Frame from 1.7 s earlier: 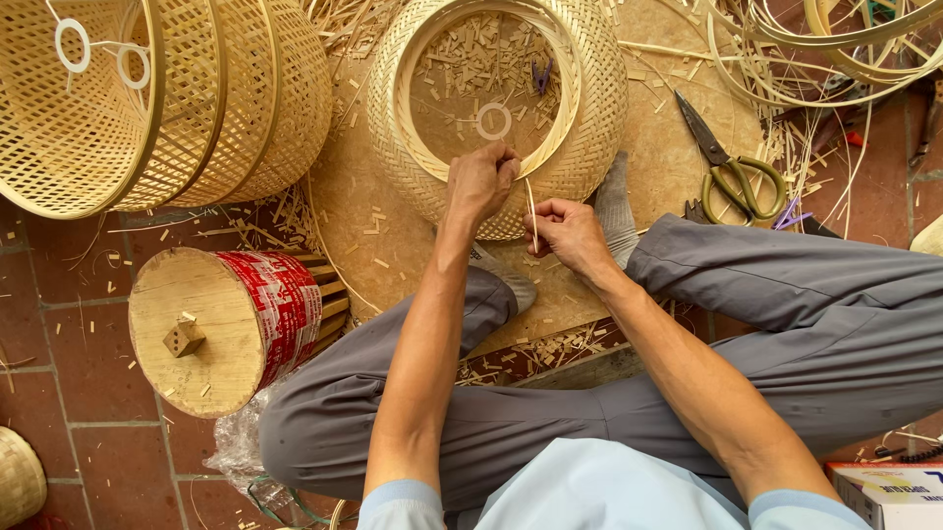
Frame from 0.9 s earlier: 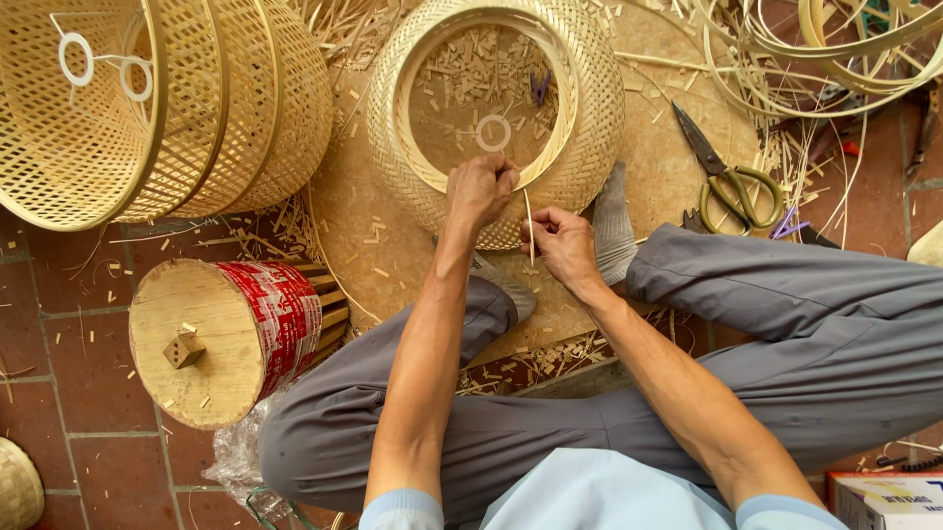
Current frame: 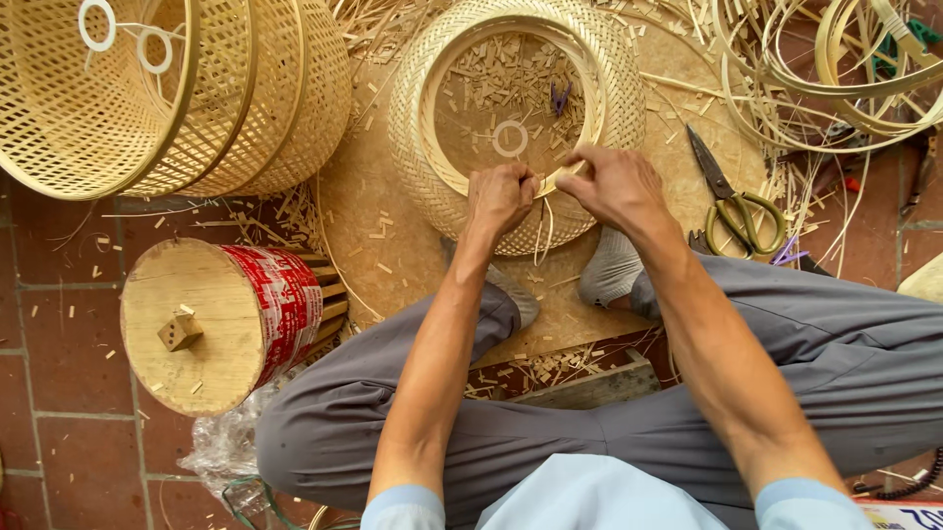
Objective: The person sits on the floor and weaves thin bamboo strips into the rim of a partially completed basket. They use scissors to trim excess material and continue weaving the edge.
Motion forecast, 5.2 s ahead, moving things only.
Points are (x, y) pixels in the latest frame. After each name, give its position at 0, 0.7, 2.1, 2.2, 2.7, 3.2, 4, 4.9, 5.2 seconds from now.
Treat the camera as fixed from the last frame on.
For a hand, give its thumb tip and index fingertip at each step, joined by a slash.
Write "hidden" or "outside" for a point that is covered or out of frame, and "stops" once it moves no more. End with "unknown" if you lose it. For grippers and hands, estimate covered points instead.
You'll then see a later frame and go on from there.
round woven bamboo basket: (516, 118) (516, 88) (524, 105) (526, 102) (542, 105) (552, 116) (516, 125) (543, 138) (543, 138)
large scissors with olive handles: (729, 200) (729, 200) (729, 200) (729, 200) (729, 200) (760, 198) (673, 171) (761, 234) (761, 234)
thin bamboo strip: (547, 228) (547, 209) (552, 116) (550, 91) (572, 88) (578, 124) (505, 88) (705, 164) (759, 184)
left hand: (535, 178)/(532, 179) (532, 160)/(530, 161) (539, 172)/(538, 170) (544, 166)/(541, 165) (555, 170)/(546, 167) (556, 157)/(553, 157) (554, 163)/(553, 172) (695, 214)/(686, 217) (756, 213)/(746, 206)
right hand: (559, 185)/(571, 181) (546, 144)/(562, 139) (544, 49)/(552, 67) (545, 48)/(552, 60) (780, 56)/(805, 64) (758, 234)/(785, 208) (714, 193)/(721, 145) (777, 223)/(772, 199) (762, 163)/(735, 166)

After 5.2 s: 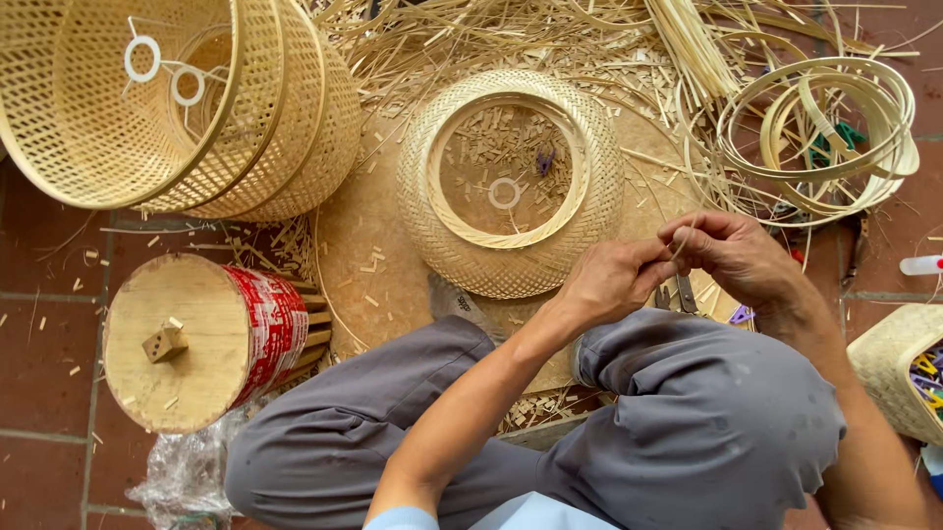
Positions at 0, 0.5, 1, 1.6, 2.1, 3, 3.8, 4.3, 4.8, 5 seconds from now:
round woven bamboo basket: (510, 181) (513, 181) (546, 142) (529, 160) (519, 170) (520, 168) (529, 153) (521, 153) stops
thin bamboo strip: (679, 247) (733, 238) (921, 232) (611, 216) (521, 200) (571, 226) (592, 225) (538, 261) (542, 237) (541, 258)
left hand: (674, 267)/(668, 263) (603, 191)/(578, 177) (474, 213)/(488, 210) (531, 240)/(530, 221) (536, 247)/(525, 211) (491, 224)/(501, 219) (542, 216)/(543, 207) (522, 219)/(517, 213) (528, 220)/(526, 217) (526, 213)/(521, 213)
right hand: (684, 232)/(664, 233) (776, 220)/(767, 225) (830, 227)/(826, 229) (590, 245)/(587, 247) (542, 236)/(538, 230) (614, 235)/(616, 230) (612, 228)/(610, 221) (539, 245)/(536, 251) (543, 235)/(542, 250) (540, 244)/(541, 258)

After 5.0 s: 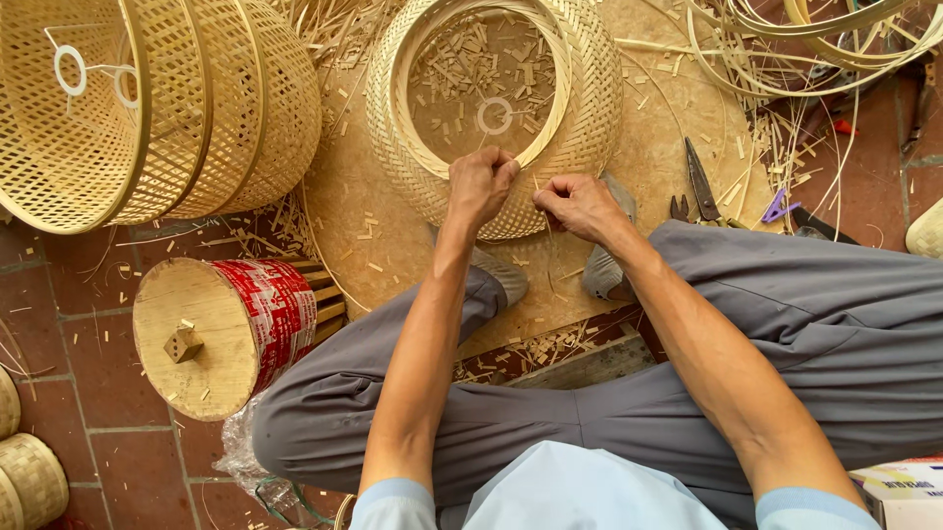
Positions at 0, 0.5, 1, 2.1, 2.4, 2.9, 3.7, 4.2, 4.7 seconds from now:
thin bamboo strip: (542, 209) (553, 231) (540, 235) (578, 286) (573, 274) (580, 269) (565, 273) (585, 263) (574, 269)
left hand: (513, 164)/(510, 165) (527, 187)/(514, 175) (479, 161)/(480, 176) (523, 177)/(513, 165) (524, 178)/(514, 167) stops
right hand: (537, 195)/(542, 209) (535, 205)/(541, 218) (569, 255)/(553, 257) (553, 205)/(547, 204) (546, 204)/(544, 195) (550, 209)/(546, 200) (545, 198)/(544, 195) (551, 197)/(552, 197) (548, 194)/(552, 193)

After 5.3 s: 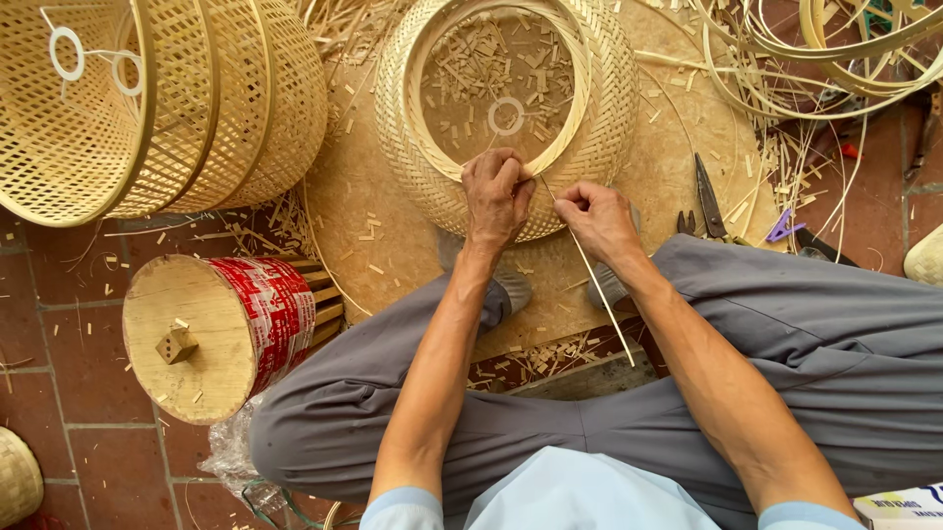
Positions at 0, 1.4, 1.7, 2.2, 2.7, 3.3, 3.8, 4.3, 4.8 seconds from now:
thin bamboo strip: (588, 266) (585, 274) (577, 269) (594, 259) (574, 247) (542, 172) (534, 132) (526, 148) (516, 139)
right hand: (559, 205)/(561, 205) (560, 198)/(563, 197) (551, 195)/(555, 193) (551, 180)/(567, 190) (524, 128)/(535, 138) (530, 100)/(535, 74) (544, 225)/(540, 215) (553, 198)/(551, 205) (553, 198)/(550, 203)

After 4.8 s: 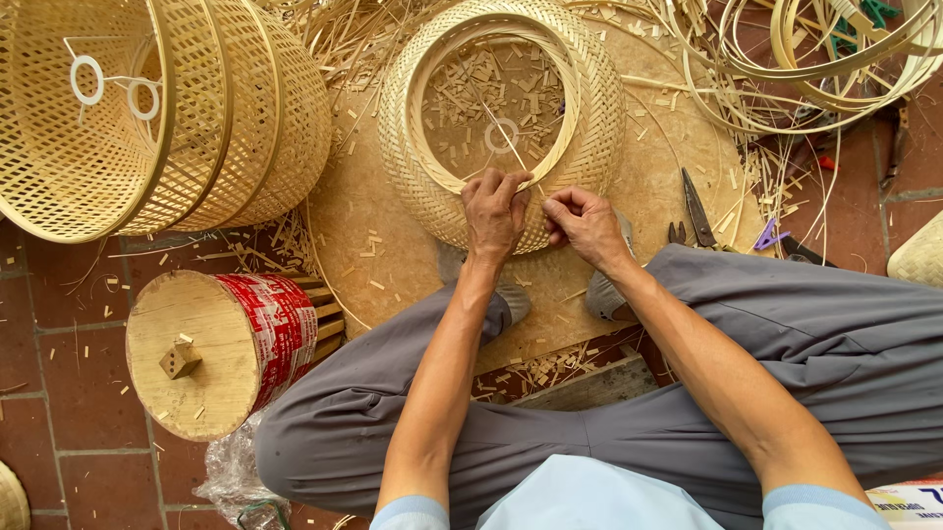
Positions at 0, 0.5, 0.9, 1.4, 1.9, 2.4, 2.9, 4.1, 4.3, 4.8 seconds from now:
thin bamboo strip: (511, 147) (505, 137) (511, 139) (506, 138) (491, 72) (510, 105) (520, 154) (549, 233) (552, 244) (546, 226)
right hand: (548, 202)/(545, 207) (547, 198)/(544, 205) (545, 191)/(546, 200) (520, 139)/(530, 148) (504, 91)/(503, 99) (522, 112)/(517, 119) (516, 127)/(518, 128) (562, 266)/(567, 261) (537, 206)/(544, 212) (539, 237)/(551, 237)

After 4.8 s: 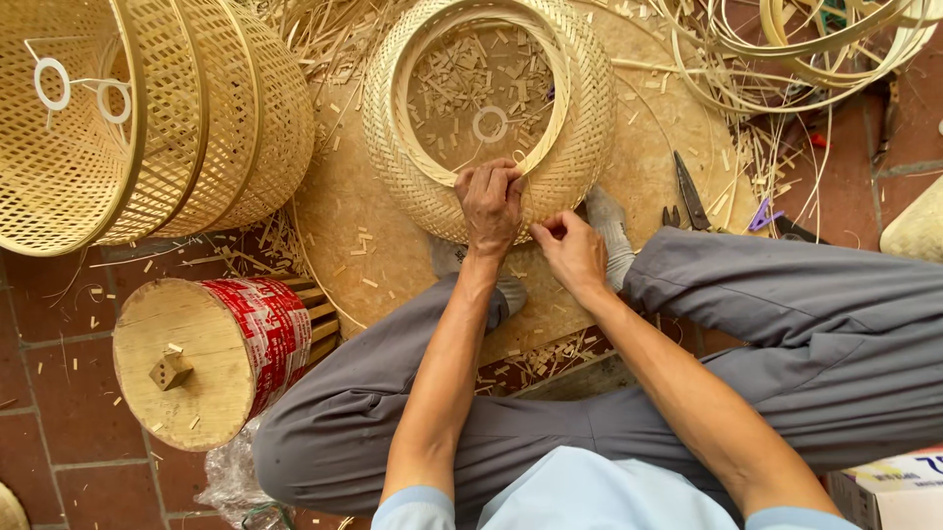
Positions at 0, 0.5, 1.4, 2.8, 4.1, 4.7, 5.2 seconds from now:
thin bamboo strip: (542, 215) (540, 192) (560, 210) (544, 194) (544, 200) (544, 191) (545, 192)
right hand: (536, 227)/(548, 226) (545, 230)/(544, 222) (604, 209)/(604, 228) (542, 201)/(547, 220) (541, 201)/(542, 214) (548, 221)/(547, 232) (540, 214)/(541, 222)

